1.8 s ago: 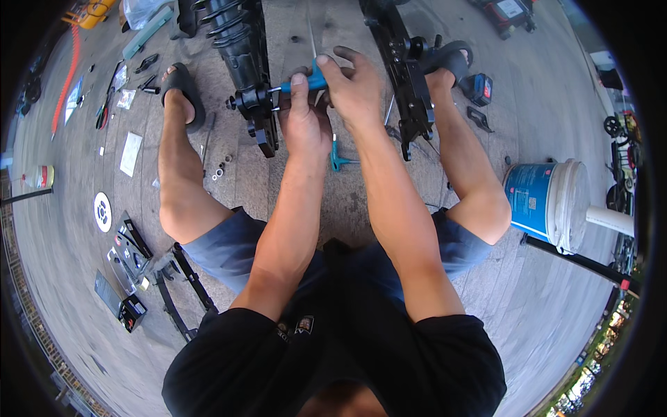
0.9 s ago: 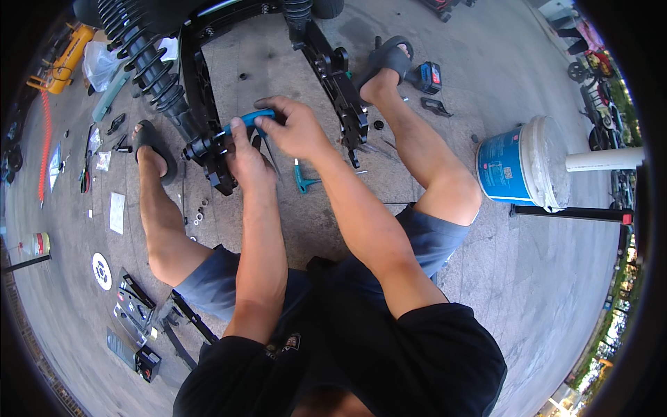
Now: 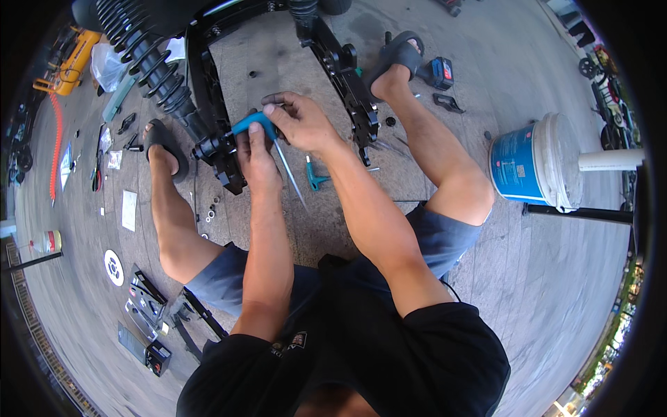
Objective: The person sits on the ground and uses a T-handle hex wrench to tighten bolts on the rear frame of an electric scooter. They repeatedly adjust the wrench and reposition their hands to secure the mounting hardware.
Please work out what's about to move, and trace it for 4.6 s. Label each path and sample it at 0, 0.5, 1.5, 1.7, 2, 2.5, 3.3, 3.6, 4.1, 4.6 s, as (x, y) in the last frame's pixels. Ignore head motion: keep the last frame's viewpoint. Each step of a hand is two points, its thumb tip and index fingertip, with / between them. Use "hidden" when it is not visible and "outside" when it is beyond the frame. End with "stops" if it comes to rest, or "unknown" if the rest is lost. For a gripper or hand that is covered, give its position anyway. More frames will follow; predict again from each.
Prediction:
blue T-handle hex wrench: (269, 128) (265, 126) (269, 117) (260, 110) (260, 115) stops
left hand: (250, 125)/(253, 113) (243, 125)/(250, 121) (249, 130)/(250, 119) (248, 128)/(252, 123) (249, 128)/(254, 120) (277, 179)/(283, 169) (333, 198)/(333, 195) (340, 193)/(340, 193) (344, 190)/(344, 189) (350, 188)/(350, 188)
right hand: (267, 107)/(266, 103) (268, 138)/(262, 112) (270, 129)/(280, 100) (256, 115)/(276, 89) (276, 114)/(293, 90) (244, 148)/(246, 151) (253, 130)/(253, 138) (248, 121)/(249, 137) (252, 121)/(245, 139) (259, 118)/(254, 134)

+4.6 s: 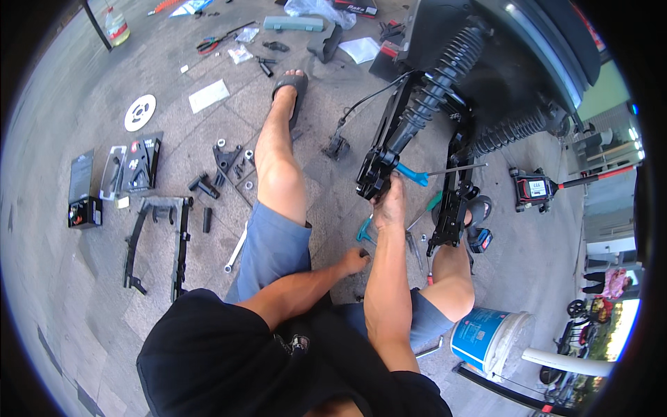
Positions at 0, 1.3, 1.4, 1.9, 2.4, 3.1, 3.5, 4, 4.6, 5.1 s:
left hand: (369, 258)/(366, 258) (395, 263)/(392, 263) (395, 262)/(393, 263) (396, 263)/(394, 264) (395, 263)/(392, 264) (394, 263)/(392, 265) (392, 264)/(391, 264) (390, 263)/(389, 263) (382, 263)/(380, 263) (362, 260)/(362, 258)
right hand: (398, 169)/(383, 172) (409, 171)/(394, 167) (420, 176)/(407, 171) (413, 174)/(402, 171) (414, 173)/(405, 170) (411, 175)/(401, 169) (409, 173)/(401, 169) (411, 179)/(406, 170) (399, 178)/(395, 170) (377, 168)/(371, 168)

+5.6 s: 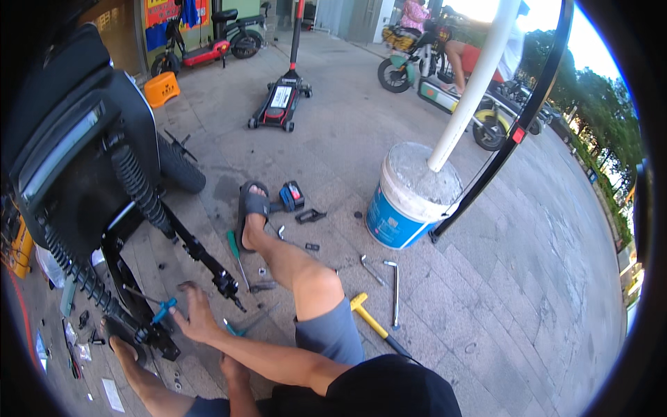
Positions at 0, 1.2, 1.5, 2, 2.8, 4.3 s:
blue T-handle hex wrench: (165, 308) (148, 301) (144, 301) (145, 297) (144, 291) (176, 318)
left hand: (224, 346)/(228, 338) (122, 346)/(117, 339) (129, 313)/(114, 297) (114, 282)/(118, 277) (116, 262)/(125, 262) (211, 355)/(203, 344)
right hand: (175, 305)/(180, 291) (144, 306)/(153, 308) (144, 307)/(150, 306) (145, 307)/(150, 303) (147, 299)/(153, 302) (161, 318)/(160, 309)

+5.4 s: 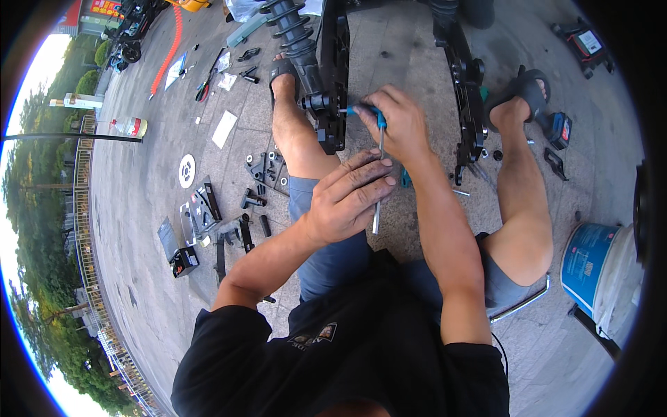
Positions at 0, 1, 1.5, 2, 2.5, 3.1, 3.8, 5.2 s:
blue T-handle hex wrench: (381, 125) (378, 132) (374, 119) (366, 114) (355, 112) (343, 95) (350, 113) (428, 128)
left hand: (384, 190)/(388, 179) (389, 208)/(387, 195) (379, 156)/(375, 139) (374, 147)/(367, 132) (360, 118)/(362, 103) (359, 111)/(361, 103) (360, 76)/(359, 64) (409, 107)/(422, 111)
right hand: (359, 112)/(369, 104) (358, 117)/(365, 107) (356, 114)/(371, 110) (358, 100)/(372, 98) (359, 102)/(363, 96) (355, 94)/(363, 95) (357, 87)/(363, 91) (413, 120)/(442, 101)

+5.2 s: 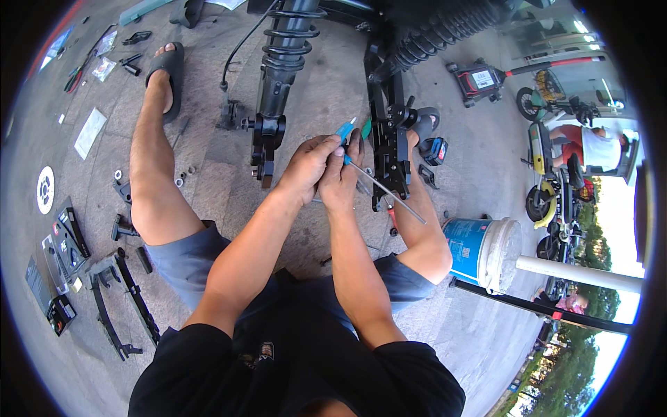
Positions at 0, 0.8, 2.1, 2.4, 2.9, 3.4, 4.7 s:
blue T-handle hex wrench: (347, 157) (356, 139) (365, 127) (364, 128) (362, 127) (346, 124) (315, 109)
left hand: (338, 137)/(345, 141) (368, 128)/(366, 128) (378, 121)/(376, 116) (375, 122)/(374, 117) (367, 112)/(362, 105) (349, 148)/(347, 111) (324, 89)/(321, 99)
right hand: (333, 149)/(360, 132) (365, 213)/(360, 190) (378, 215)/(373, 193) (369, 216)/(366, 193) (354, 236)/(371, 206) (341, 150)/(332, 136) (354, 114)/(344, 112)

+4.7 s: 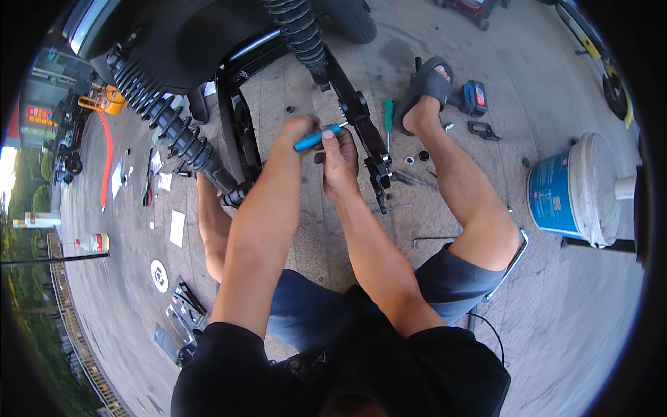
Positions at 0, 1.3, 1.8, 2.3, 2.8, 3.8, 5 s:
left hand: (318, 114)/(323, 123) (307, 138)/(318, 146) (301, 149)/(300, 117) (313, 131)/(318, 133) (284, 142)/(315, 147) (313, 143)/(326, 153) (317, 174)/(323, 173)
right hand: (325, 131)/(323, 132) (332, 145)/(323, 127) (331, 164)/(320, 154) (355, 189)/(346, 185) (357, 189)/(351, 189) (348, 191)/(339, 188) (347, 196)/(343, 199)

